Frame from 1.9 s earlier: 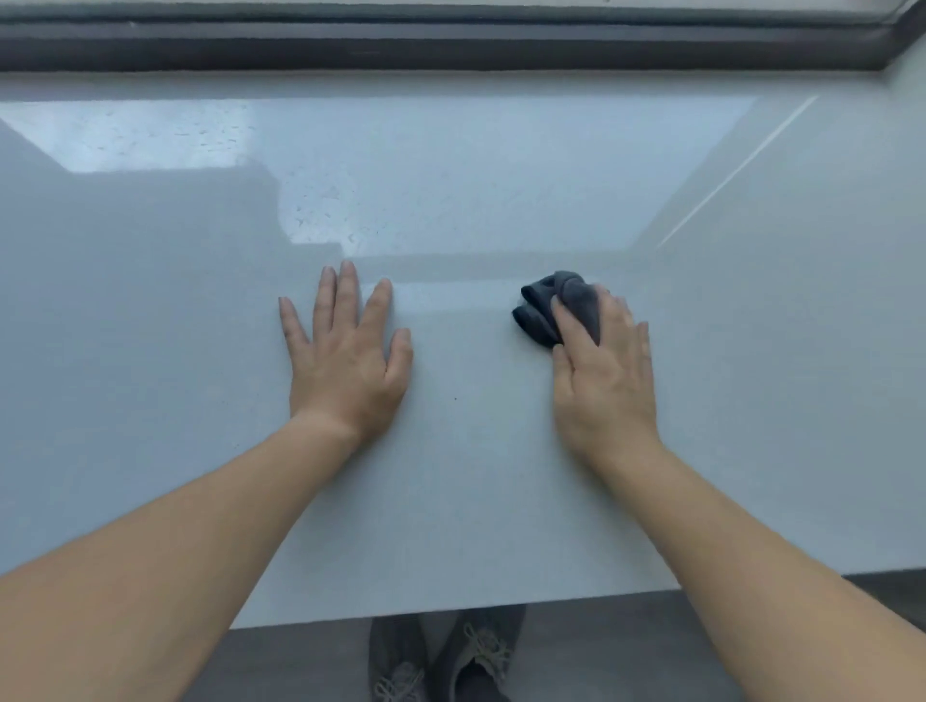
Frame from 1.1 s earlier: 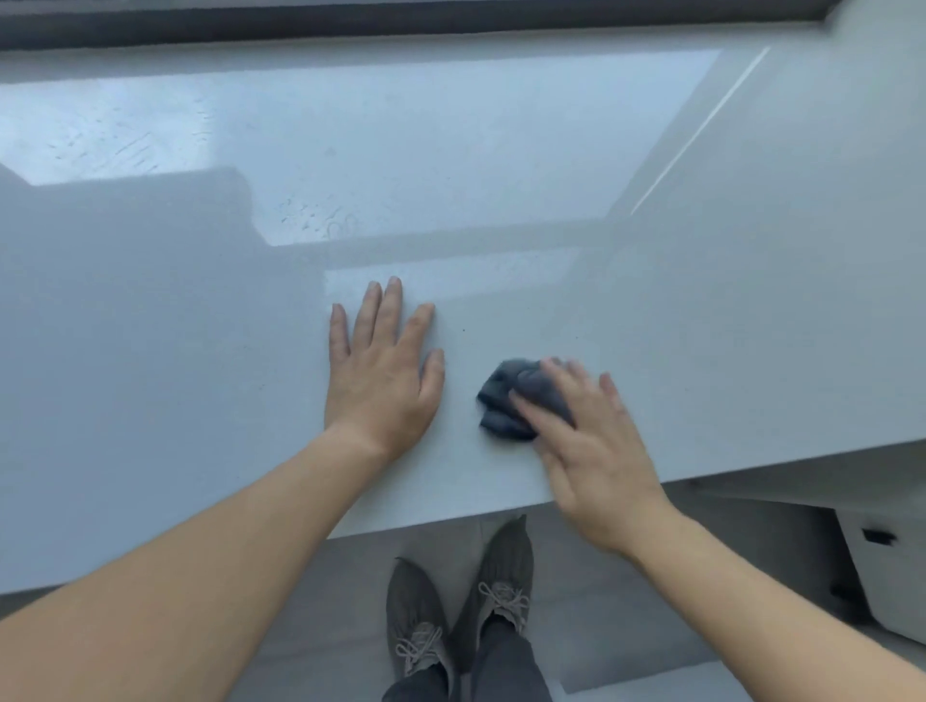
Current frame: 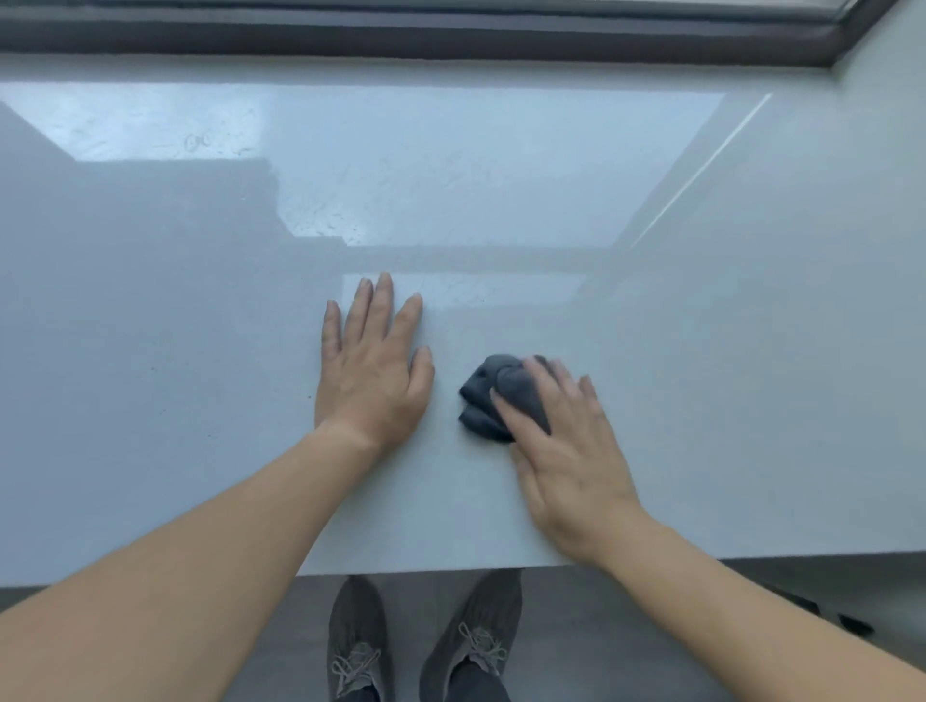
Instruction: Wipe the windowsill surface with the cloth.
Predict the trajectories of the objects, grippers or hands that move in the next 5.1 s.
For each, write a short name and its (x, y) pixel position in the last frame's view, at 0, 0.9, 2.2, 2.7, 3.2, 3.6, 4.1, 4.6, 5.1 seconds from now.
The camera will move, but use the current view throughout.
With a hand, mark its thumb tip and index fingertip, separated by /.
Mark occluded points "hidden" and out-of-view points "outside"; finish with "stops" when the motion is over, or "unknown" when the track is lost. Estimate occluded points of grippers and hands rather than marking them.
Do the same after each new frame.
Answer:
dark gray cloth: (508, 397) (472, 242) (460, 91) (554, 103) (640, 83) (643, 123) (639, 149) (611, 231) (564, 359)
left hand: (419, 347)/(409, 291) (412, 257)/(404, 231) (421, 167)/(406, 128) (430, 169)/(406, 128) (472, 185)/(459, 154) (522, 234)/(500, 192) (521, 232)/(501, 187) (512, 233)/(503, 189) (497, 345)/(486, 299)
right hand: (524, 436)/(503, 383) (490, 274)/(468, 241) (466, 117)/(459, 88) (559, 127)/(549, 102) (640, 104)/(638, 78) (645, 152)/(637, 120) (644, 180)/(642, 138) (613, 266)/(610, 220) (580, 400)/(561, 347)

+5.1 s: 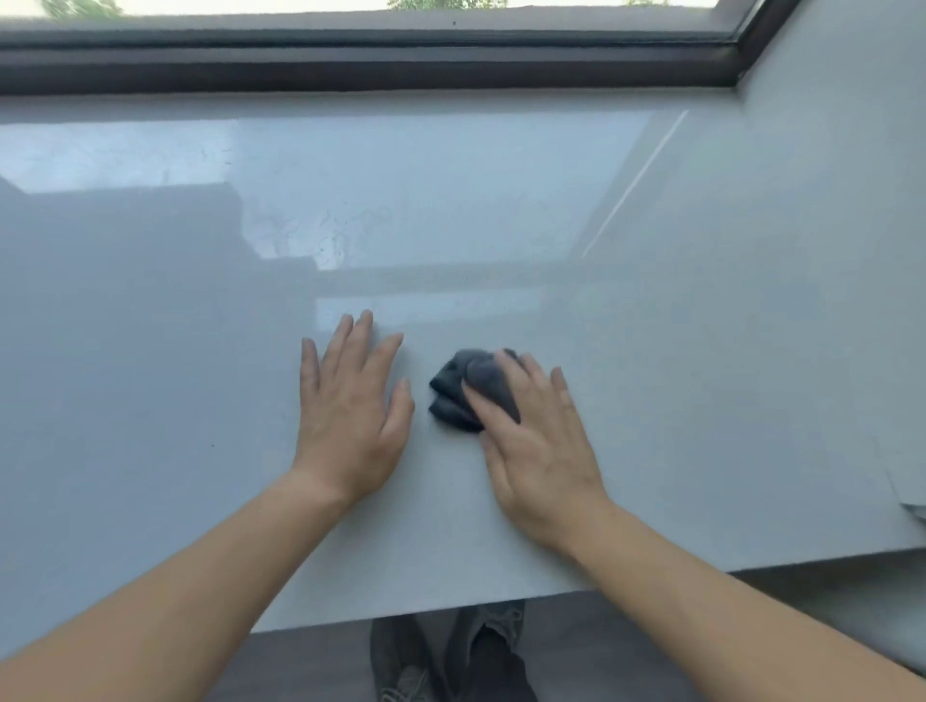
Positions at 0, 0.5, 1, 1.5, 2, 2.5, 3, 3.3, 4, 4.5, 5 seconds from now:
dark gray cloth: (476, 389) (462, 493) (538, 501) (642, 397) (649, 260) (570, 222) (546, 166) (574, 103) (605, 140) (610, 181) (621, 221)
left hand: (400, 382)/(394, 333) (403, 421)/(386, 353) (428, 426)/(421, 367) (497, 388)/(481, 327) (504, 363)/(484, 303) (501, 354)/(478, 317) (506, 191)/(481, 151) (507, 191)/(480, 148) (510, 190)/(492, 152) (509, 193)/(496, 163) (567, 286)/(550, 245)
right hand: (494, 430)/(473, 378) (486, 541)/(453, 487) (564, 547)/(535, 494) (655, 438)/(642, 386) (647, 294)/(652, 248) (580, 255)/(568, 211) (557, 192)/(544, 155) (566, 130)/(569, 95) (614, 165)/(599, 140) (628, 204)/(608, 176) (643, 247)/(621, 212)

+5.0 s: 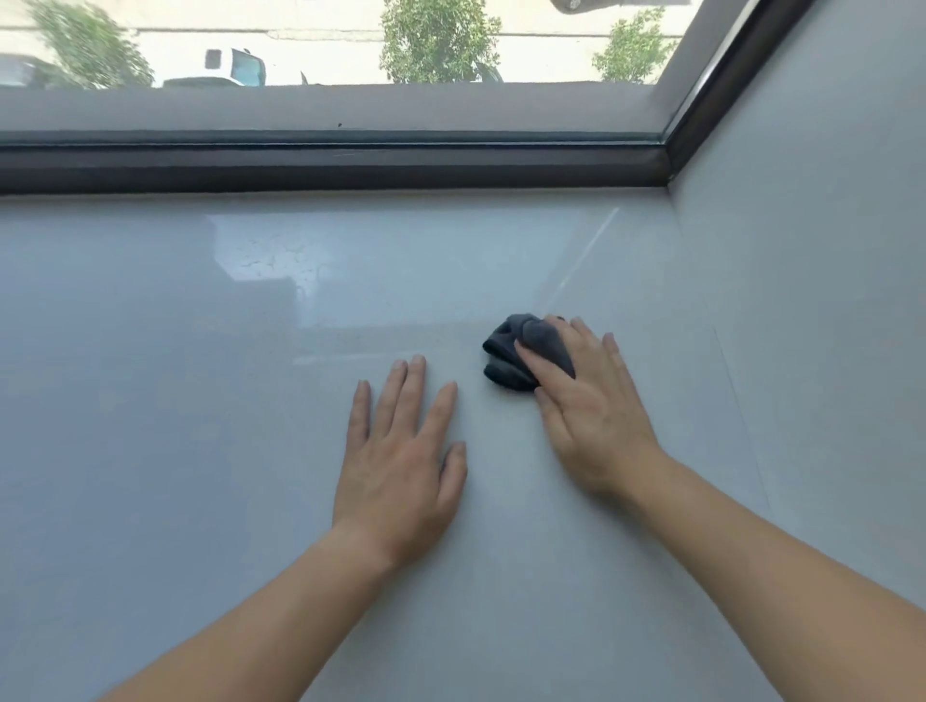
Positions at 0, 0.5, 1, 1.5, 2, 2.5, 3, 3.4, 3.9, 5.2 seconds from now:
dark gray cloth: (528, 353) (595, 379) (644, 398) (640, 477) (611, 624) (687, 679) (632, 441) (616, 232) (646, 210) (604, 288)
left hand: (454, 443)/(443, 384) (458, 442)/(447, 377) (461, 446)/(448, 378) (460, 613)/(452, 523) (457, 629)/(450, 531) (459, 619)/(451, 540) (488, 398)/(480, 343) (500, 358)/(482, 300) stops
right hand: (551, 387)/(529, 342) (610, 421)/(598, 368) (646, 441)/(646, 388) (639, 522)/(643, 465) (619, 684)/(618, 606) outside/(689, 659) (628, 481)/(636, 425) (618, 267)/(604, 220) (636, 242)/(634, 220) (580, 328)/(585, 286)

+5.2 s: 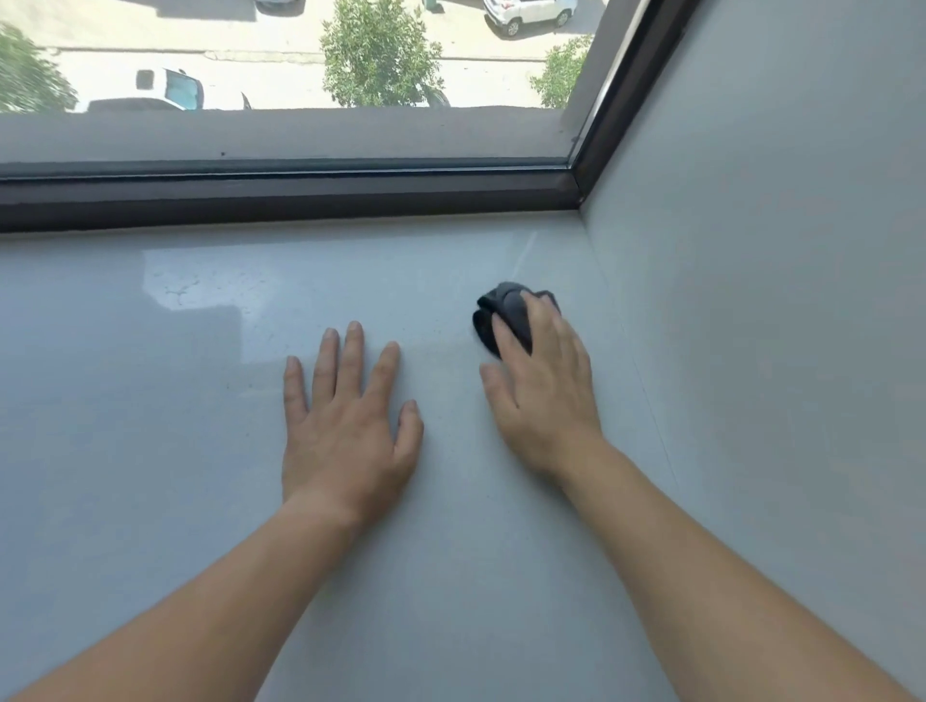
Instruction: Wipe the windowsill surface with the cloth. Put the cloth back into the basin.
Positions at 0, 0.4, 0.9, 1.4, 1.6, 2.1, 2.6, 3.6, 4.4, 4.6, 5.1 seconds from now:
dark gray cloth: (514, 318) (578, 317) (593, 368) (568, 346) (574, 454) outside outside outside hidden hidden hidden
left hand: (407, 400)/(386, 337) (407, 400)/(388, 339) (408, 404)/(391, 347) (433, 603)/(423, 520) (436, 601)/(421, 512) outside/(412, 655) outside outside unknown
right hand: (491, 361)/(498, 316) (551, 350)/(568, 310) (569, 406)/(581, 362) (542, 381)/(556, 338) (553, 508)/(560, 449) outside outside outside unknown

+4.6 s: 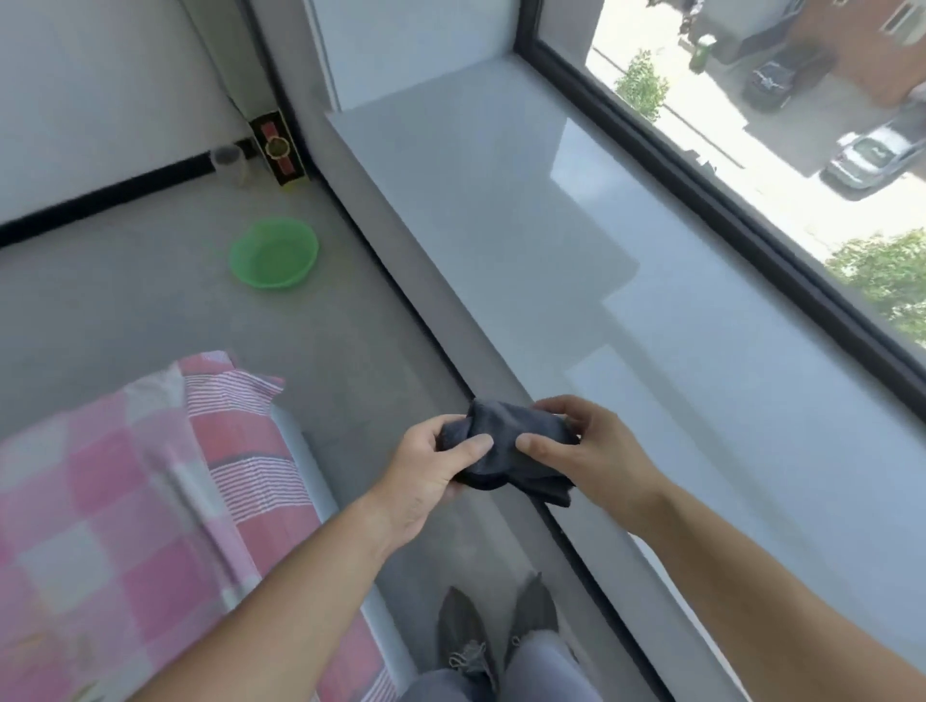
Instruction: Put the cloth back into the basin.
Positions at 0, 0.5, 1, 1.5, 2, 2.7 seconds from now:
dark gray cloth: (508, 447) (283, 215) (152, 110) (140, 72) (194, 142) (268, 256)
left hand: (489, 441)/(487, 431) (260, 219)/(266, 221) (129, 109)/(137, 114) (120, 59)/(129, 75) (183, 133)/(183, 139) (261, 249)/(261, 249)
right hand: (518, 439)/(525, 421) (294, 191)/(302, 199) (162, 100)/(173, 101) (154, 70)/(164, 73) (203, 140)/(217, 147) (275, 254)/(284, 259)

